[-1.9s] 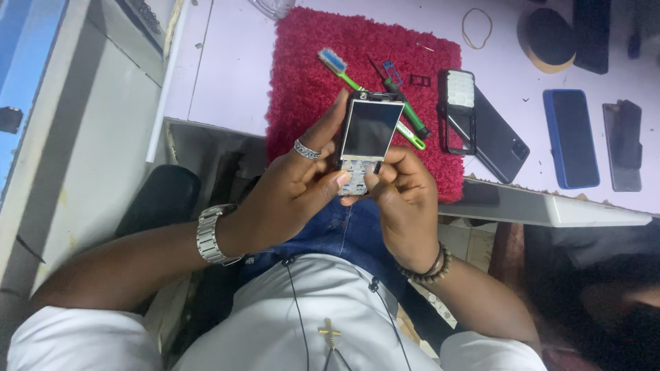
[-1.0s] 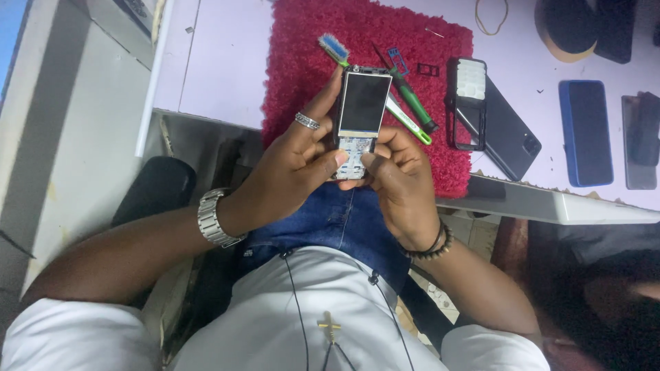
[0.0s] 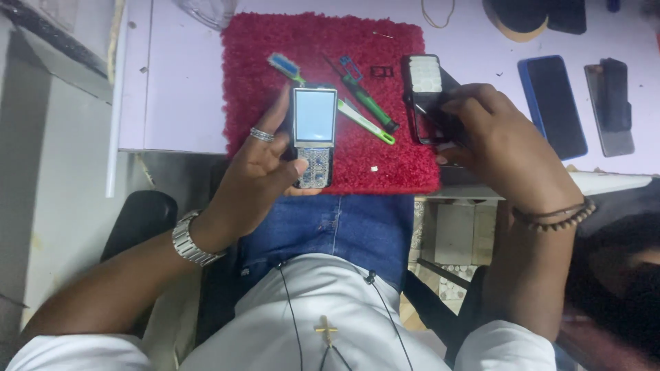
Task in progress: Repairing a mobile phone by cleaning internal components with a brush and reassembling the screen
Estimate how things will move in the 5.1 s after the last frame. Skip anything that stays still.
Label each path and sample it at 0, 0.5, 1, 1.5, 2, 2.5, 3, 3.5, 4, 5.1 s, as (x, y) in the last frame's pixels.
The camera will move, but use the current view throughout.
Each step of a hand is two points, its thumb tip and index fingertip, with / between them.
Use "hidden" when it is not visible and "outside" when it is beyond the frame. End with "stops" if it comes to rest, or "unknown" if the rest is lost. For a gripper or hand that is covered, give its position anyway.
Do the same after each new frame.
opened keypad phone with loose screen: (313, 135) (319, 137) (321, 137) (324, 139) (323, 140) (325, 142) (325, 143) (322, 144) (325, 149) (322, 142)
left hand: (305, 165)/(286, 89) (307, 169)/(297, 107) (310, 167)/(301, 110) (312, 168)/(304, 110) (313, 169)/(306, 110) (313, 171)/(308, 113) (311, 170)/(305, 109) (314, 170)/(306, 107) (309, 172)/(304, 118) (300, 174)/(304, 123)
right hand: (445, 159)/(446, 108) (451, 156)/(446, 107) (325, 158)/(346, 93) (327, 157)/(352, 107) (327, 155)/(345, 98) (328, 158)/(354, 108) (328, 156)/(354, 107) (347, 174)/(351, 163) (341, 186)/(346, 173) (344, 171)/(336, 153)

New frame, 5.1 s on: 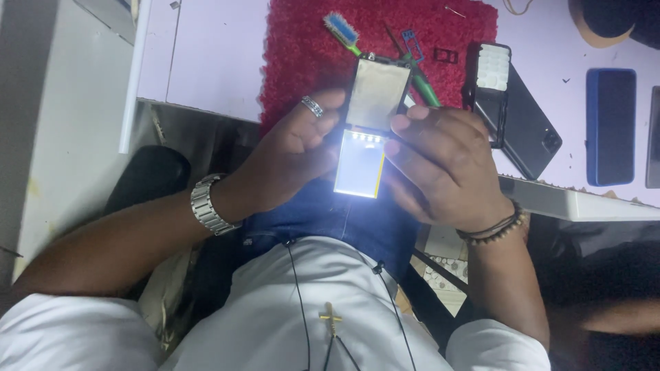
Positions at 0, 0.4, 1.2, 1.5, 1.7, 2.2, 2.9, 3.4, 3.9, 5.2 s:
opened keypad phone with loose screen: (369, 127) (374, 136) (375, 133) (378, 134) (379, 133) (378, 133) (381, 136) (380, 134) stops
left hand: (338, 158)/(349, 100) (350, 161)/(354, 107) (350, 164)/(350, 106) (350, 165)/(355, 109) (351, 166)/(356, 112) (351, 167)/(356, 115) (349, 169)/(356, 120) (348, 168)/(355, 119) stops
right hand: (388, 163)/(388, 144) (398, 163)/(395, 151) (401, 122)/(409, 114) (405, 119)/(416, 116) (404, 117)/(417, 118) (405, 116)/(419, 117) (405, 122)/(419, 119) (403, 119)/(419, 118) (402, 115)/(417, 117) (402, 116)/(417, 112)

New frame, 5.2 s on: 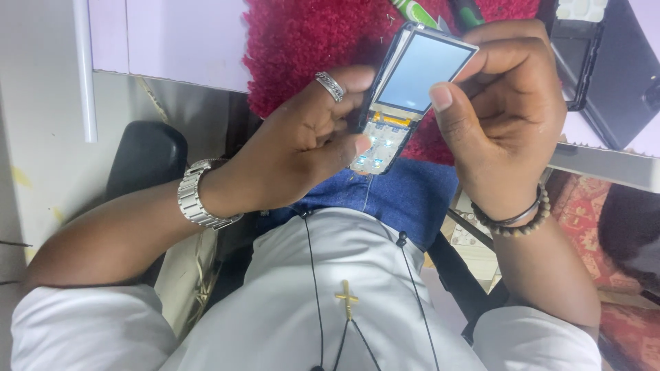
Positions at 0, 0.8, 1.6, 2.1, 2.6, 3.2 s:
opened keypad phone with loose screen: (404, 102) (405, 101) (403, 102) (400, 99) (394, 102) (395, 121)
left hand: (366, 147)/(371, 77) (375, 142)/(390, 32) (370, 143)/(394, 38) (371, 138)/(383, 32) (367, 142)/(382, 32) (375, 159)/(383, 40)
right hand: (440, 80)/(463, 73) (443, 81)/(466, 74) (447, 91)/(472, 68) (479, 97)/(493, 58) outside (579, 291)/(608, 261)

